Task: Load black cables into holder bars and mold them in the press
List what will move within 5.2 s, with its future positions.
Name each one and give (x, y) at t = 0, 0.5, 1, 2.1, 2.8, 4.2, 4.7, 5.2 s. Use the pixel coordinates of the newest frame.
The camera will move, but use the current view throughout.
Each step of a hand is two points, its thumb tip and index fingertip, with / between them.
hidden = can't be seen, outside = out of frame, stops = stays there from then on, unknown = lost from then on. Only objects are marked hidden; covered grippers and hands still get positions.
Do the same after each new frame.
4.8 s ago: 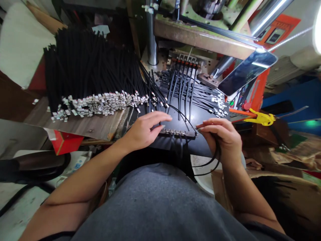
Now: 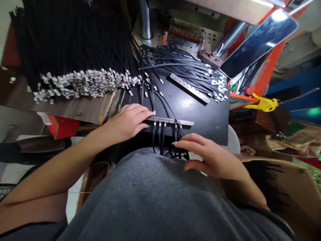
metal holder bar: (170, 121) (169, 120) (172, 119) (166, 119) (166, 119) (141, 100) hidden hidden
bunch of black cables: (168, 139) (169, 135) (169, 135) (167, 135) (167, 130) (144, 121) (172, 82) (172, 81)
left hand: (147, 124)/(154, 114) (150, 117)/(153, 116) (164, 119)/(167, 120) (146, 119)/(152, 112) (143, 118)/(149, 111) (108, 101)/(121, 83) (167, 23)/(164, 14) (165, 40)/(173, 32)
right hand: (184, 164)/(174, 146) (199, 124)/(192, 124) (180, 119)/(176, 120) (217, 115)/(218, 116) outside (173, 103)/(166, 99) (207, 24)/(207, 13) (190, 30)/(186, 29)

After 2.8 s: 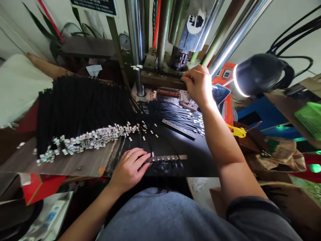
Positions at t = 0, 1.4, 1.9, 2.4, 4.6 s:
metal holder bar: (166, 159) (148, 147) hidden hidden (171, 93)
bunch of black cables: (168, 170) (150, 164) (167, 121) (167, 120) (168, 124)
left hand: (146, 162)/(151, 155) (119, 155)/(133, 142) (158, 89)/(156, 83) (158, 98)/(163, 93) (147, 116)/(160, 106)
right hand: (184, 76)/(181, 76) (171, 145)/(165, 142) (184, 88)/(182, 82) (174, 92)/(171, 90) (194, 132)/(183, 134)

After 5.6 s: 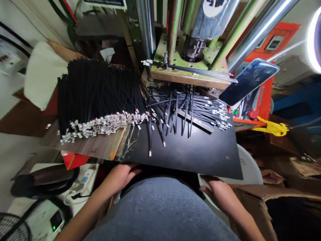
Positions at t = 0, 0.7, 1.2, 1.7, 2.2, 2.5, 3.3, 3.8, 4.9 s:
metal holder bar: (196, 122) (195, 159) (169, 161) (177, 160) (177, 159) (173, 160) (173, 160) (169, 161) (173, 161)
bunch of black cables: hidden hidden hidden hidden (182, 181) (176, 178) (176, 178) (181, 180) (174, 177)
left hand: (137, 167)/(141, 164) (133, 163)/(136, 154) (81, 173)/(91, 165) (154, 165)/(161, 165) (170, 166)/(175, 164) (143, 133)/(147, 126) (90, 171)/(98, 163) unknown

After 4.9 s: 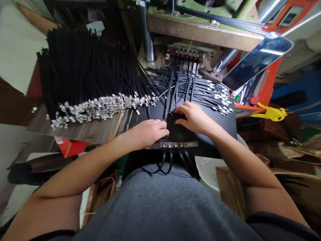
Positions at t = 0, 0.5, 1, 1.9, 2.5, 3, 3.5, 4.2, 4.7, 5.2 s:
metal holder bar: (186, 56) (186, 56) (186, 56) (186, 47) (197, 67) (208, 87) (219, 106) (217, 113) stops
metal holder bar: (174, 145) (174, 145) (173, 145) (180, 135) (180, 135) (180, 135) (180, 135) (177, 139) (186, 56) (188, 55)
bunch of black cables: (181, 84) (181, 84) (181, 84) (179, 89) (185, 100) (190, 111) (196, 123) hidden hidden hidden
bunch of black cables: (173, 160) (173, 160) (174, 162) (175, 153) hidden hidden hidden (178, 155) (180, 96) (177, 95)
left hand: (160, 133)/(166, 135) (92, 148)/(104, 140) (153, 150)/(156, 152) (165, 70)/(173, 57) unknown
right hand: (177, 121)/(176, 114) (219, 129)/(214, 126) (194, 148)/(192, 152) (197, 57)/(195, 59) (230, 72)/(229, 74) unknown

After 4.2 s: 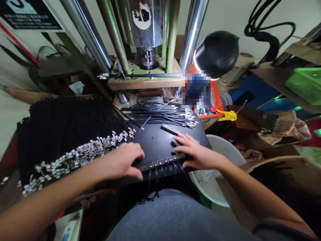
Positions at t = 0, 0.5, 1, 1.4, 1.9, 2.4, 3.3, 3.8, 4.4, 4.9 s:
metal holder bar: (173, 133) (173, 133) (173, 133) (173, 133) (173, 133) (173, 133) (160, 159) (154, 165) stops
metal holder bar: (161, 163) (151, 94) (152, 93) (153, 92) (149, 95) stops
bunch of black cables: (163, 179) (155, 123) (153, 122) (153, 121) (149, 126) stops
left hand: (142, 163)/(142, 153) (136, 99)/(137, 93) (145, 97)/(146, 92) (144, 103)/(149, 90) (119, 191)/(124, 196) (121, 185)/(126, 193) (111, 148)/(122, 142) (97, 147)/(114, 144) (137, 163)/(142, 159) (78, 203)/(88, 184)
right hand: (182, 153)/(175, 144) (167, 93)/(163, 90) unknown

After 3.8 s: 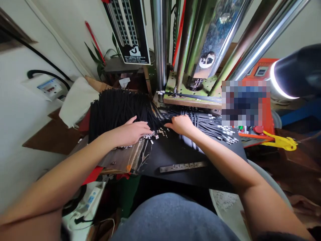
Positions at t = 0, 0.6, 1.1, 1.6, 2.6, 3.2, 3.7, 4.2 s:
bunch of black cables: hidden hidden (134, 161) (146, 170) (176, 191) (180, 194) (178, 189) (178, 190)
bunch of black cables: hidden hidden hidden (219, 193) (215, 198) (215, 198) (213, 194) (207, 187)
left hand: (139, 135)/(151, 136) (173, 159)/(177, 157) (122, 175)/(129, 162) unknown
right hand: (164, 125)/(172, 125) (204, 143)/(203, 144) unknown

